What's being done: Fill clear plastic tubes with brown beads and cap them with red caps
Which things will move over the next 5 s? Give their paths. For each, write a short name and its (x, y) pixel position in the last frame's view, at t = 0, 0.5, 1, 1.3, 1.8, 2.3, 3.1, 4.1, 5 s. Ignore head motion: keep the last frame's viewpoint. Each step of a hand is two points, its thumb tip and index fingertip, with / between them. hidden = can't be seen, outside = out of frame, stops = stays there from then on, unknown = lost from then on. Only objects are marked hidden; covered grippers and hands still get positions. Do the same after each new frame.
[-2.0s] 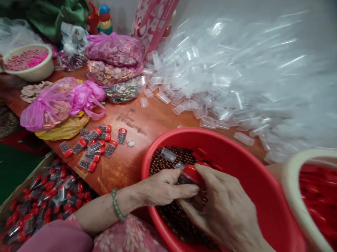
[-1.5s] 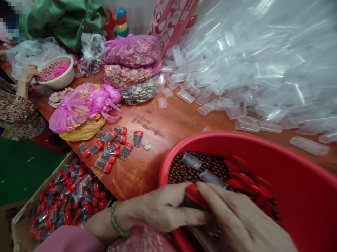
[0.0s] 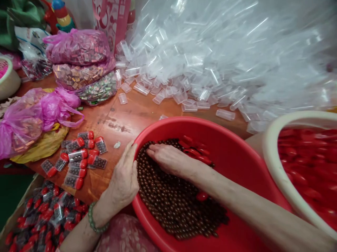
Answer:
clear plastic tube: (154, 158) (159, 171) (194, 199) (194, 200) (183, 188) (177, 176) (176, 181) (163, 172) (170, 187)
red plastic cap: (202, 197) (202, 197) (202, 197) (202, 197) (202, 197) (202, 197) (212, 182) (178, 173) (176, 176)
left hand: (135, 163)/(139, 144) (141, 167)/(146, 149) (189, 205)/(194, 183) (184, 198)/(193, 189) (179, 191)/(184, 180) (177, 182)/(180, 175) (187, 190)/(183, 182) (178, 176)/(172, 167) (180, 189)/(188, 178)
right hand: (156, 158)/(149, 159) (155, 182)/(145, 168) (192, 212)/(182, 209) (193, 200)/(189, 201) (190, 191)/(180, 186) (201, 191)/(208, 191) (215, 178)/(212, 170) (185, 182)/(172, 173) (186, 180)/(170, 172)

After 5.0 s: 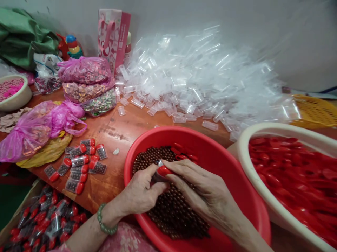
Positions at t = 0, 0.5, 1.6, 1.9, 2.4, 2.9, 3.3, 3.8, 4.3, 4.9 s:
clear plastic tube: (159, 177) (158, 175) (156, 174) (152, 180) (158, 216) (105, 178) (81, 161) stops
clear plastic tube: (161, 164) (161, 164) (161, 164) (161, 164) (161, 164) (164, 166) (161, 167) (152, 166) (144, 172) hidden
red plastic cap: (165, 171) (161, 169) (160, 167) (155, 168) (124, 164) (102, 160) (88, 158) stops
left hand: (169, 184)/(177, 175) (178, 185)/(180, 179) (168, 178)/(170, 181) (147, 154)/(167, 174) (158, 210)/(160, 196) unknown
right hand: (172, 174)/(159, 167) (157, 183)/(158, 159) (155, 182)/(155, 162) (149, 178)/(148, 161) (168, 218)/(148, 204) (166, 165)/(162, 156) (161, 163)/(156, 160) (151, 169)/(144, 166) (146, 173)/(142, 169) (153, 163)/(149, 165)

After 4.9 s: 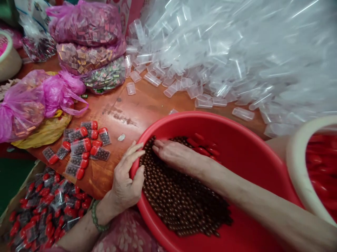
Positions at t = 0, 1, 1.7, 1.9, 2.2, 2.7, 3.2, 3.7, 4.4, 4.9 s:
clear plastic tube: hidden (184, 186) (184, 185) (183, 183) (181, 180) (179, 175) (191, 180) (192, 178) (183, 179) (178, 176)
red plastic cap: hidden hidden hidden hidden hidden (198, 158) (198, 158) (200, 163) (205, 176) (190, 174)
left hand: (140, 168)/(146, 153) (192, 201)/(187, 162) (192, 194)/(192, 170) (191, 193)/(194, 182) (188, 188)/(189, 180) (187, 183)/(187, 178) (202, 195)/(207, 188) (199, 188)/(203, 182) (207, 199)/(197, 178) (194, 184)/(190, 183)
right hand: (162, 153)/(156, 155) (198, 208)/(173, 182) (200, 201)/(196, 188) (196, 198)/(198, 186) (191, 194)/(197, 185) (198, 200)/(215, 203) (244, 173)/(231, 169) (197, 159)/(189, 162) (213, 182)/(202, 173) (201, 185)/(195, 184)

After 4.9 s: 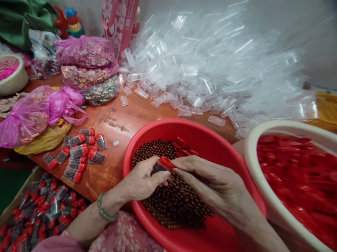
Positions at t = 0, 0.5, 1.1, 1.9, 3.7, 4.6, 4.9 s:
clear plastic tube: (161, 169) (156, 169) (161, 167) (147, 173) hidden hidden hidden
red plastic cap: (166, 163) (161, 162) (164, 158) (149, 158) hidden hidden hidden
bunch of clear plastic tubes: hidden hidden hidden hidden (170, 101) (195, 117) (166, 147)
left hand: (171, 173)/(170, 173) (163, 159)/(167, 162) (167, 168)/(175, 163) (147, 147)/(158, 156) (171, 109)/(169, 88) (186, 118)/(216, 98) (157, 146)/(174, 140)
right hand: (176, 172)/(170, 172) (173, 172)/(163, 170) (155, 182)/(160, 152) (146, 175)/(148, 156) (168, 107)/(175, 87) (194, 118)/(200, 99) (164, 155)/(163, 133)

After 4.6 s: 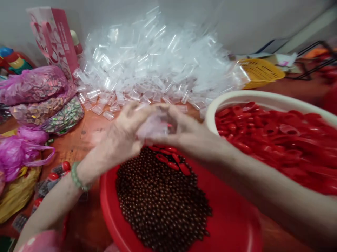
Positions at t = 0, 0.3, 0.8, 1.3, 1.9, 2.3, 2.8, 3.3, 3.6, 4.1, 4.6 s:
bunch of clear plastic tubes: (153, 126) (146, 160) (139, 160) (148, 157) (156, 159) (156, 156) (164, 160) (155, 165) stops
clear plastic tube: hidden hidden hidden hidden hidden hidden hidden (152, 191) (150, 190) (147, 192) (145, 195)
left hand: (141, 133)/(157, 110) (132, 166)/(145, 152) (127, 163)/(137, 161) (136, 159)/(144, 154) (149, 163)/(148, 149) (159, 164)/(149, 146) (162, 167)/(156, 142) (127, 173)/(133, 165) (126, 184)/(132, 179) stops
right hand: (145, 136)/(146, 112) (141, 173)/(134, 148) (152, 156)/(147, 156) (180, 203)/(164, 193) (151, 216)/(135, 197) (169, 193)/(172, 199) (178, 164)/(181, 163) (156, 195)/(153, 193) (156, 196)/(152, 198) (152, 197)/(147, 192) (150, 170)/(145, 171)

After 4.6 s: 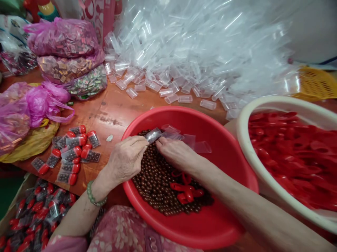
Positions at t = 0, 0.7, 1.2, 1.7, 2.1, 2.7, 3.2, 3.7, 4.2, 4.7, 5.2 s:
clear plastic tube: (155, 166) (153, 167) (167, 173) (166, 172) (165, 169) (164, 168) (162, 172) (155, 158) (168, 167) (159, 163) (159, 162)
red plastic cap: hidden hidden hidden hidden hidden hidden (182, 161) (174, 160) (203, 166) (185, 163) (176, 164)
left hand: (146, 147)/(152, 145) (143, 150)/(151, 145) (178, 182)/(178, 156) (168, 180)/(176, 172) (167, 178)/(176, 158) (168, 175)/(177, 161) (172, 182)/(182, 175) (168, 166)/(167, 158) (189, 177)/(182, 169) (182, 163)/(168, 159) (180, 163)/(170, 162)
right hand: (163, 148)/(156, 149) (153, 179)/(143, 167) (172, 185)/(157, 176) (173, 186)/(165, 171) (170, 180)/(184, 175) (169, 177)/(185, 175) (190, 169)/(187, 170) (176, 171)/(177, 171) (220, 169)/(210, 160) (196, 168)/(186, 162) (181, 170)/(166, 163)

